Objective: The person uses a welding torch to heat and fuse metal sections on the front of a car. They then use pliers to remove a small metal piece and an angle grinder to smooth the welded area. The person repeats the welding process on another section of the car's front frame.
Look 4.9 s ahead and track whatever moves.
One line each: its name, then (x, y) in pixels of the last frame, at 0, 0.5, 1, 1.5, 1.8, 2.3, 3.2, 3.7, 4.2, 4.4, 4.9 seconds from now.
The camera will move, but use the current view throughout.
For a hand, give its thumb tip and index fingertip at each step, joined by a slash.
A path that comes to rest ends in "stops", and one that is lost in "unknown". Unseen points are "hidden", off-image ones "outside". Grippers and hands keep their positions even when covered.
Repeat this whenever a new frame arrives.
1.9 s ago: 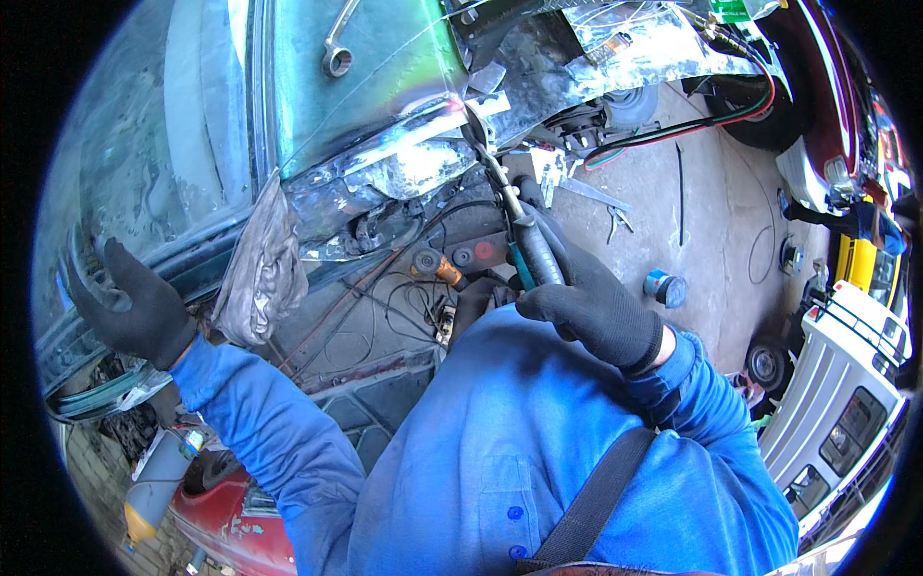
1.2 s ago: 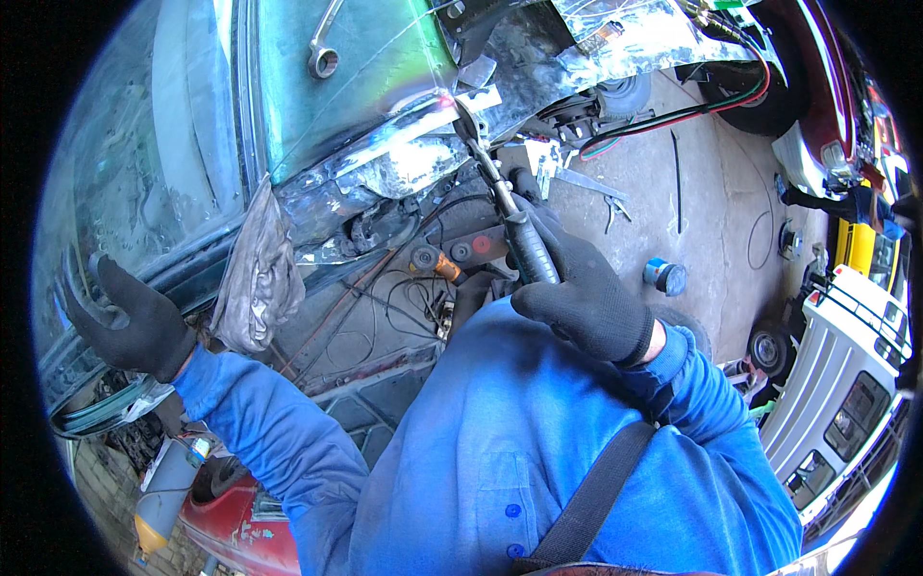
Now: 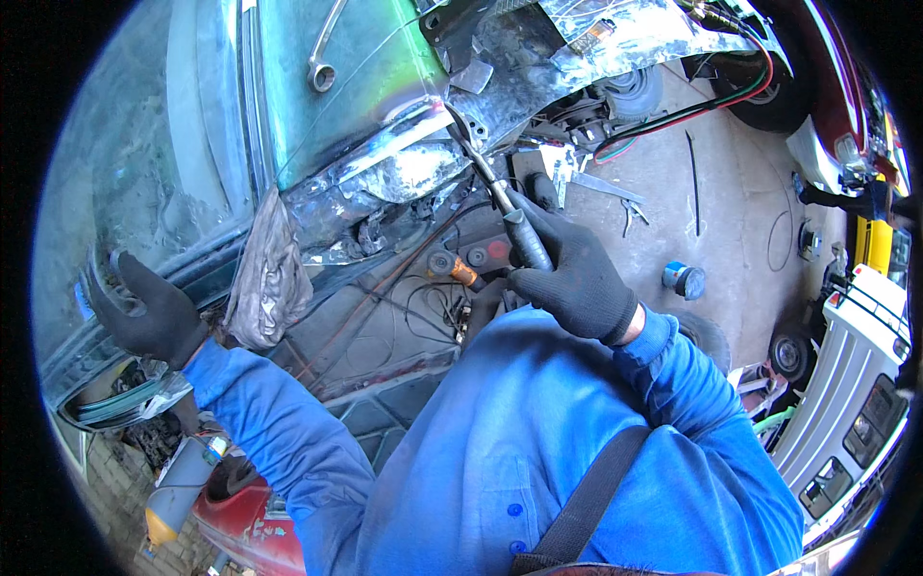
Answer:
tin snips with teal handles: (506, 204) (498, 209) (500, 204) (502, 205) (506, 200) (497, 234) (506, 215) (496, 221) (490, 223) stops
right hand: (509, 273)/(509, 204) (524, 283)/(506, 257) (517, 264)/(515, 246) (512, 270)/(502, 238) (509, 255)/(511, 234) (514, 294)/(503, 256) (498, 291)/(509, 274) (494, 281)/(490, 267) (480, 276)/(491, 289) (475, 275)/(485, 289) (473, 281)/(478, 286)

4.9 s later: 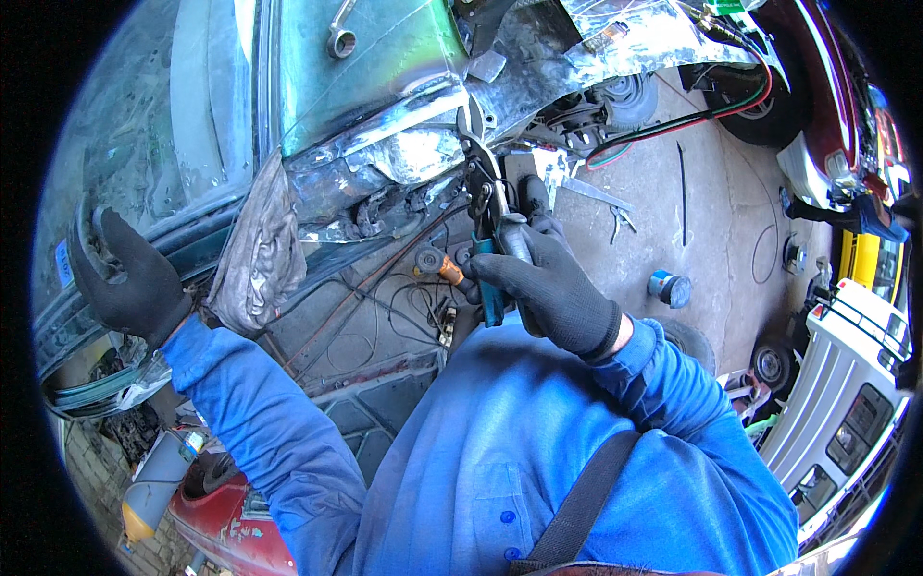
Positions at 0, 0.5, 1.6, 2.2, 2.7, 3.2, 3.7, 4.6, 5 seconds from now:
tin snips with teal handles: (495, 210) (491, 210) (684, 15) (657, 1) (665, 22) stops
left hand: (107, 211)/(87, 208) (105, 211)/(87, 207) (114, 207)/(91, 205) (103, 241)/(75, 227) unknown
right hand: (479, 266)/(481, 274) (474, 261)/(482, 271) (682, 43)/(698, 6) (655, 36)/outside (720, 99)/(742, 41) unknown

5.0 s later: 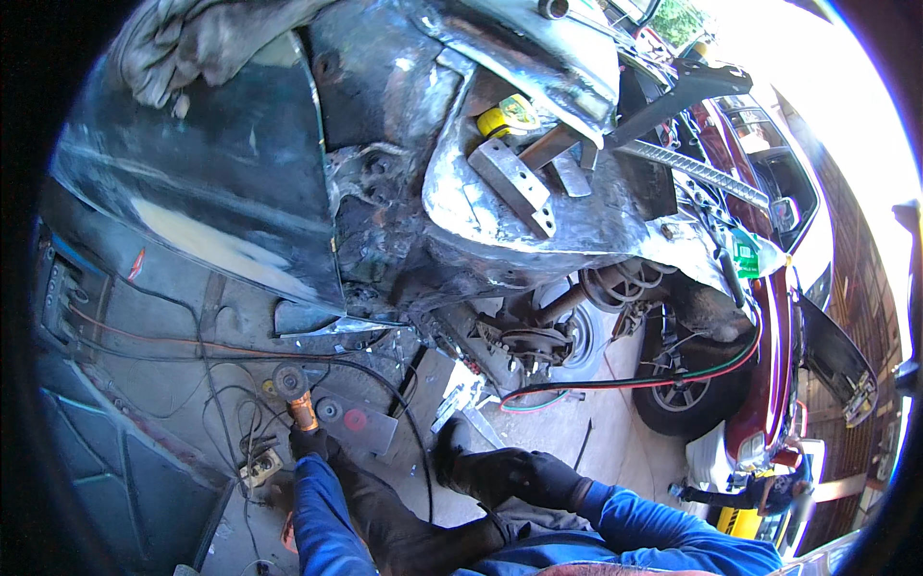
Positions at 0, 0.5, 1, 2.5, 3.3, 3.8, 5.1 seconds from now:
orange angle grinder: (301, 409) (307, 414) (497, 433) (718, 184) (681, 119) (669, 101) (689, 137)
left hand: (319, 431)/(298, 423) (336, 437)/(323, 427) (523, 491)/(492, 452) unknown
right hand: (508, 488)/(495, 467) (495, 503)/(477, 480) (536, 479)/(500, 424) (731, 311)/(736, 161) (756, 236)/(703, 113) (751, 208)/(687, 91) (738, 277)/(697, 117)

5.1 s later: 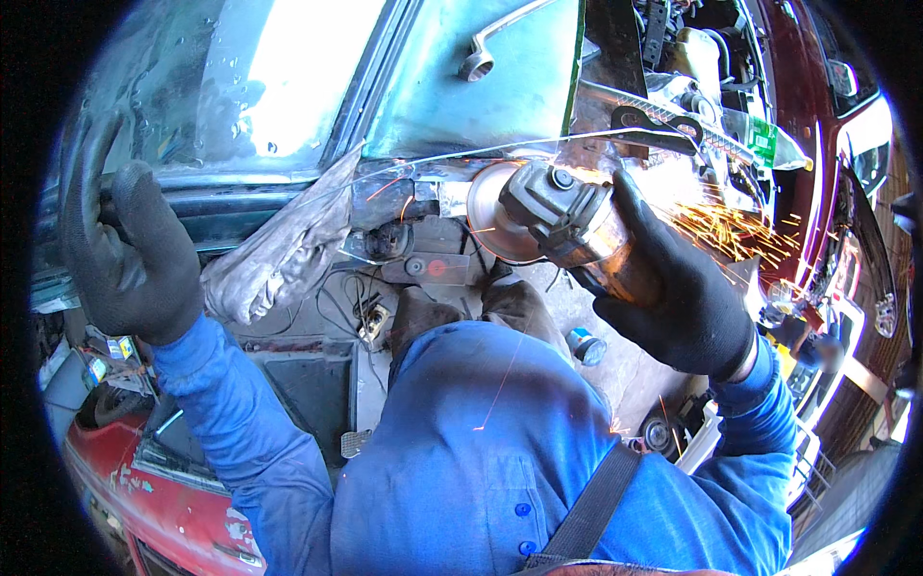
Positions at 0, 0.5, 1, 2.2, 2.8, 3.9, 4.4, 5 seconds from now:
orange angle grinder: (584, 233) (574, 241) (560, 236) (589, 260) (601, 311) (542, 278) (437, 277) (403, 260)
left hand: (134, 172)/(113, 164) (139, 167)/(119, 171) (128, 163)/(113, 126) (114, 172)/(101, 124) (123, 147)/(105, 115) (589, 307)/(572, 288) (472, 295)/(456, 300) (425, 279)/(410, 283)
right hand: (608, 305)/(621, 178) (597, 313)/(618, 188) (589, 310)/(605, 183) (584, 317)/(637, 240) (589, 353)/(644, 274) (551, 287)/(537, 243) (555, 310)/(544, 282) (579, 290)/(567, 263)

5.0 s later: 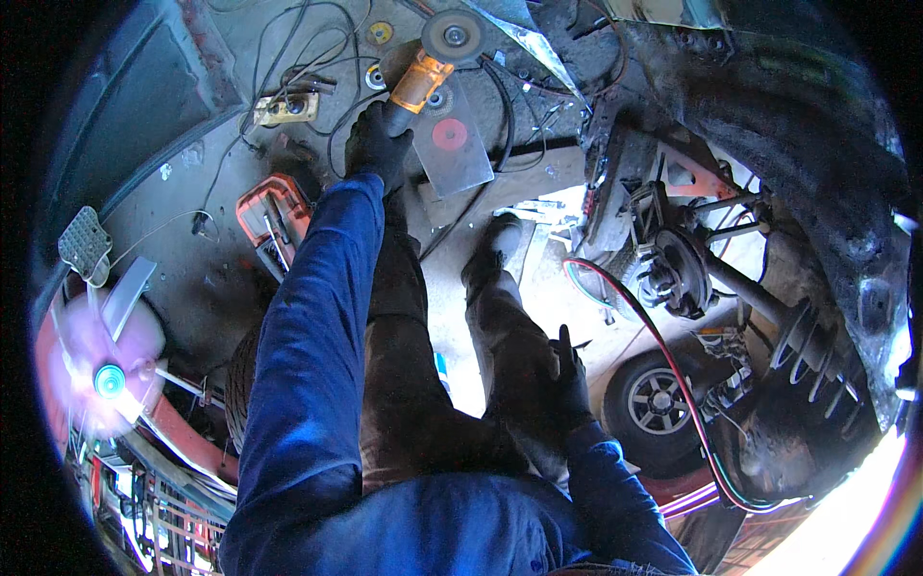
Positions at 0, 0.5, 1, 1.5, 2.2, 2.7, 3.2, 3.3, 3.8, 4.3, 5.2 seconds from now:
orange angle grinder: (420, 82) (412, 86) (409, 85) (456, 83) stops
left hand: (407, 132)/(386, 112) (408, 133)/(385, 98) (404, 166)/(371, 129) (764, 328)/(781, 276) unknown
right hand: (541, 366)/(566, 327) (544, 362)/(564, 320) (540, 375)/(571, 325) (672, 562)/(761, 537) unknown

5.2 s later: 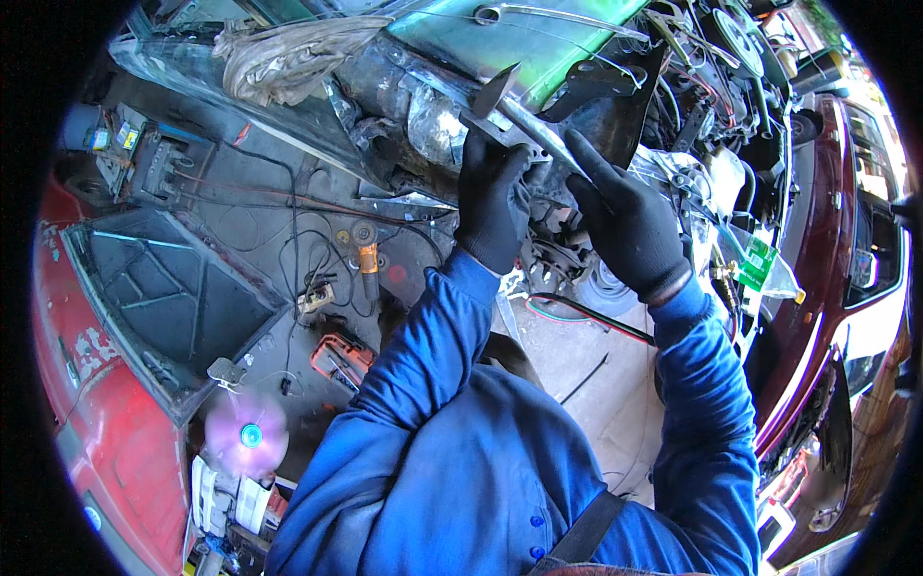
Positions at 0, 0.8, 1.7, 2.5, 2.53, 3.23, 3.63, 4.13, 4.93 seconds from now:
hammer with rebar handle: (534, 130) (635, 108) (656, 89) stops
steel block with holes: (500, 137) (511, 163) (557, 126) (575, 134) stops
brass welding torch with hoses: (720, 268) (720, 268) (720, 268) (721, 253) (724, 255) (798, 408) (628, 312) (538, 338) (511, 357)
small orange lighter: (636, 200) (636, 200) (636, 200) (602, 230) (601, 231) (565, 261) (361, 234) (363, 226) (332, 250)
left hand: (526, 152)/(505, 113) (500, 166)/(497, 158) (551, 143)/(541, 121) (636, 198)/(643, 183) (636, 199)/(646, 182) (567, 270)/(575, 247) (377, 234)/(385, 225) (327, 189)/(382, 188) (312, 207)/(350, 234)
right hand: (578, 198)/(574, 146) (673, 147)/(661, 121) (777, 308)/(796, 287) (726, 287)/(737, 252) (729, 291)/(740, 257) (713, 461)/(752, 438) (569, 488)/(602, 451) (553, 488)/(565, 445) (548, 493)/(546, 449)

